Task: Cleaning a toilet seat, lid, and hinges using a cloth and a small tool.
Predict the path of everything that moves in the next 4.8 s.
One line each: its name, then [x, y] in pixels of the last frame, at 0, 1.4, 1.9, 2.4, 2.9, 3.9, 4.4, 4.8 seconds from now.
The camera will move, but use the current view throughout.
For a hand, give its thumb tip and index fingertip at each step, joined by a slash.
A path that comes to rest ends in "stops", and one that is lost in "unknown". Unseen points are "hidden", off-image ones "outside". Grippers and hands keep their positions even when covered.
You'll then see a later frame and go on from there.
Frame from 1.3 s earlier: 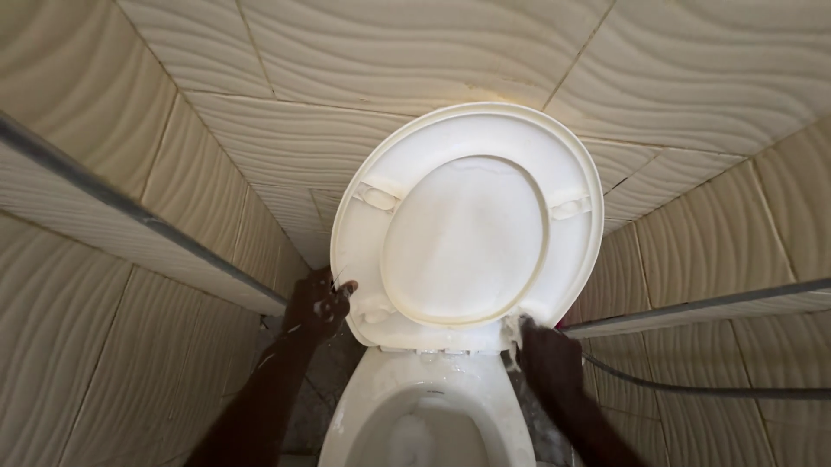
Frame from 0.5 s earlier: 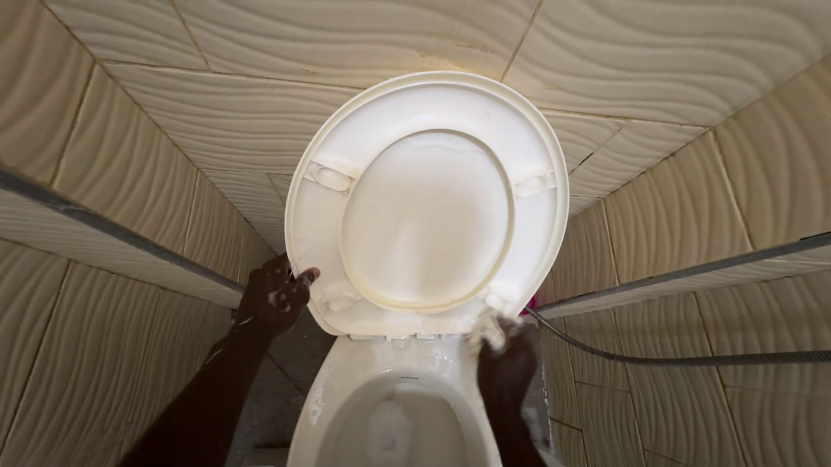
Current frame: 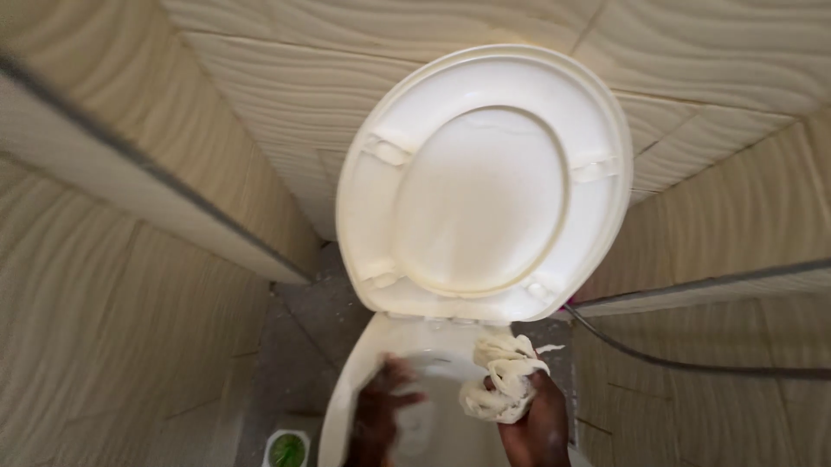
white cloth: [504, 379] [359, 322] [357, 319] [388, 356] [376, 301] [383, 309] [418, 303] [385, 309]
thin metal pick: hidden [283, 382] [270, 406] [294, 409] [297, 419] [292, 416] [307, 421] [308, 417]
left hand: [410, 389]/[412, 384] [307, 379]/[320, 371] [296, 399]/[307, 400] [322, 406]/[332, 399] [325, 419]/[338, 412] [322, 416]/[334, 406] [332, 418]/[343, 411] [339, 416]/[348, 409]
right hand: [516, 417]/[520, 392] [368, 338]/[373, 298] [362, 325]/[384, 286] [402, 372]/[398, 352] [356, 339]/[380, 299] [384, 310]/[396, 287] [424, 302]/[461, 307] [393, 330]/[399, 306]

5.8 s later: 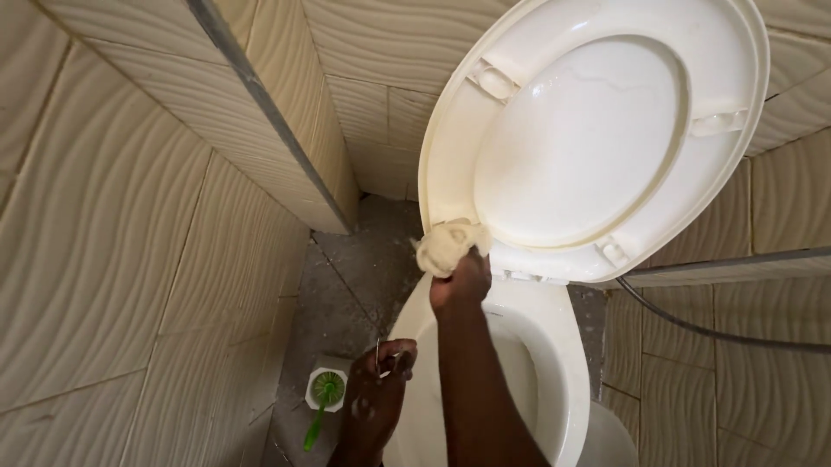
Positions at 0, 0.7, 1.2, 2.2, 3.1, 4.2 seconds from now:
white cloth: [449, 246] [445, 202] [428, 274] [476, 249] [449, 240] [442, 259]
thin metal pick: [378, 357] [377, 353] [382, 342] [378, 336] [388, 323] [365, 394]
left hand: [409, 352]/[413, 349] [407, 347]/[414, 340] [412, 336]/[416, 330] [409, 325]/[403, 318] [421, 316]/[405, 310] [396, 382]/[395, 382]
right hand: [436, 255]/[452, 243] [456, 230]/[452, 219] [435, 292]/[433, 267] [455, 214]/[448, 201] [446, 244]/[454, 230] [433, 267]/[437, 250]

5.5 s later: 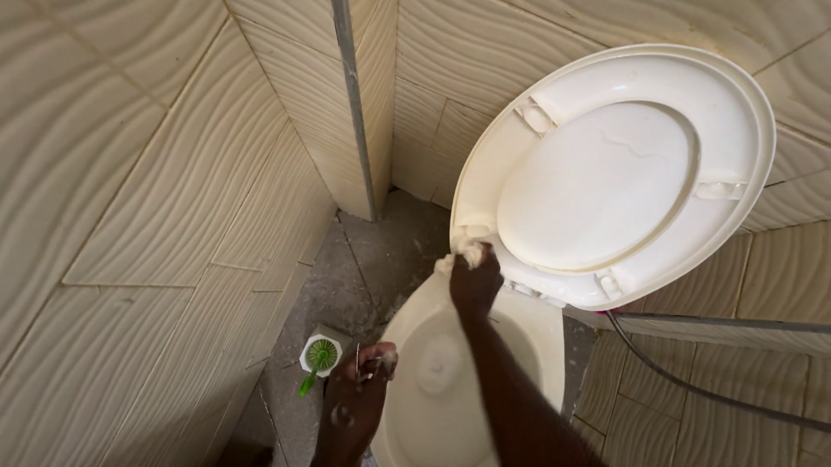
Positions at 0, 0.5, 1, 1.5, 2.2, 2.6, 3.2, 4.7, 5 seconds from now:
white cloth: [467, 253] [570, 304] [533, 285] [526, 292] [572, 310] [628, 305] [589, 308] [650, 297] [582, 329]
thin metal pick: [357, 361] [353, 357] [392, 368] [455, 374] [434, 387] [417, 403] [433, 399] [438, 403] [429, 383]
left hand: [390, 356]/[391, 354] [375, 359]/[388, 350] [422, 370]/[421, 368] [488, 379]/[478, 376] [462, 399]/[460, 391] [444, 411]/[440, 403] [465, 407]/[457, 402] [462, 416]/[456, 406] [447, 394]/[447, 393]
right hand: [465, 262]/[476, 250] [523, 298]/[536, 286] [536, 290]/[541, 279] [535, 296]/[542, 282] [573, 308]/[578, 299] [629, 305]/[643, 298] [624, 289]/[647, 306] [642, 288]/[654, 285] [580, 300]/[592, 295]

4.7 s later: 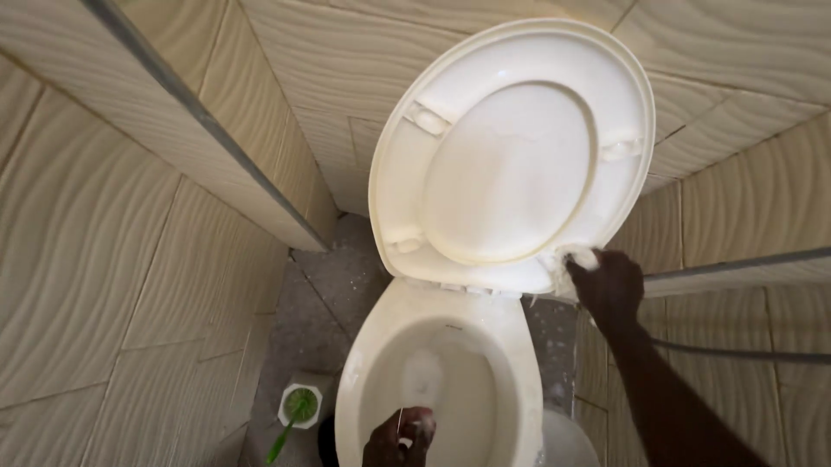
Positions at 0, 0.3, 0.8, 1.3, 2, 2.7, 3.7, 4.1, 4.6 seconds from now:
white cloth: [573, 265] [515, 313] [396, 254] [376, 269] [345, 318] [313, 369] [292, 363] [299, 367] [301, 367]
thin metal pick: [400, 422] [381, 406] [347, 378] hidden hidden [391, 259] [383, 270] [398, 270] [395, 269]
left hand: [425, 429]/[422, 419] [406, 411]/[411, 408] [347, 368]/[377, 384] unknown
right hand: [562, 258]/[574, 252] [505, 285]/[518, 277] [385, 251]/[403, 243] [367, 263]/[384, 262] [369, 359]/[370, 338] [389, 271]/[378, 267] [383, 283]/[377, 275] [393, 271]/[387, 273] [381, 264]/[376, 264]

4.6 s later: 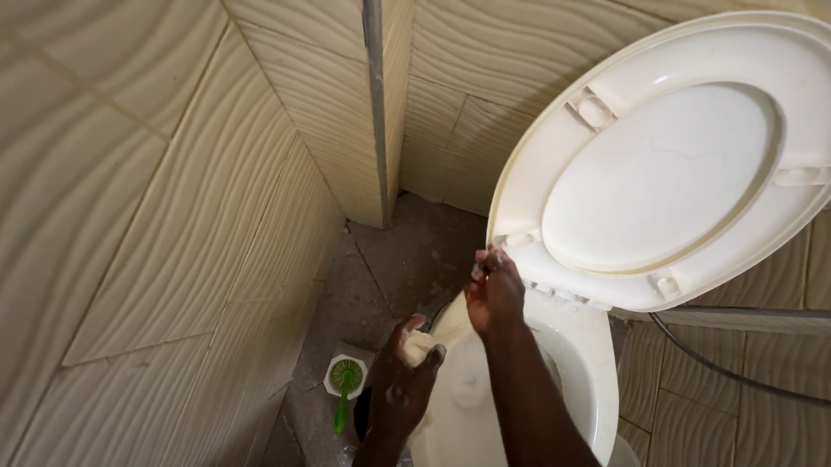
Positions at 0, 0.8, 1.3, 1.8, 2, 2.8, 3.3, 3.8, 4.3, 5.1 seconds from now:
white cloth: [417, 346] [431, 346] [444, 343] [446, 346] [443, 345] [446, 351] [445, 346] [448, 349] [449, 347] [451, 354]
thin metal pick: [508, 259] [507, 258] [502, 253] [496, 248] [491, 256] [534, 245] [531, 242] [542, 241] [532, 237] [531, 238]
left hand: [441, 351]/[417, 317] [455, 349]/[432, 318] [468, 347]/[443, 314] [469, 350]/[445, 317] [468, 348]/[444, 315] [470, 353]/[446, 322] [472, 352]/[449, 321] [471, 353]/[449, 321] stops
right hand: [493, 252]/[488, 251] [513, 276]/[514, 268] [507, 268]/[496, 264] [506, 260]/[502, 257] [505, 265]/[502, 261] [536, 253]/[534, 255] [537, 260]/[522, 255] [549, 257]/[547, 252] [536, 254]/[534, 257] [536, 251]/[538, 244]

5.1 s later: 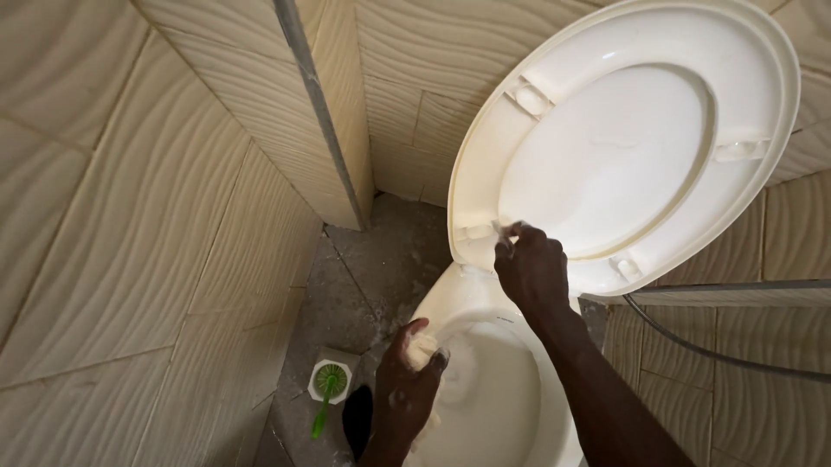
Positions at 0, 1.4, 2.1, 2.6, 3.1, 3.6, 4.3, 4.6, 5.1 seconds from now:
white cloth: [421, 349] [410, 349] [409, 352] [416, 352] [415, 353] [418, 350] [416, 349] [413, 349] [432, 327]
left hand: [444, 352]/[423, 320] [433, 352]/[411, 320] [433, 356]/[413, 322] [438, 355]/[417, 323] [437, 356]/[418, 324] [440, 355]/[420, 323] [438, 354]/[417, 320] [436, 352]/[416, 320] [456, 326]/[435, 290]
right hand: [502, 242]/[505, 235] [513, 243]/[522, 242] [513, 243]/[519, 242] [513, 243]/[517, 243] [516, 243]/[518, 244] [511, 239]/[515, 242] [507, 244]/[514, 243] [518, 244]/[524, 242] [514, 243]/[517, 244]

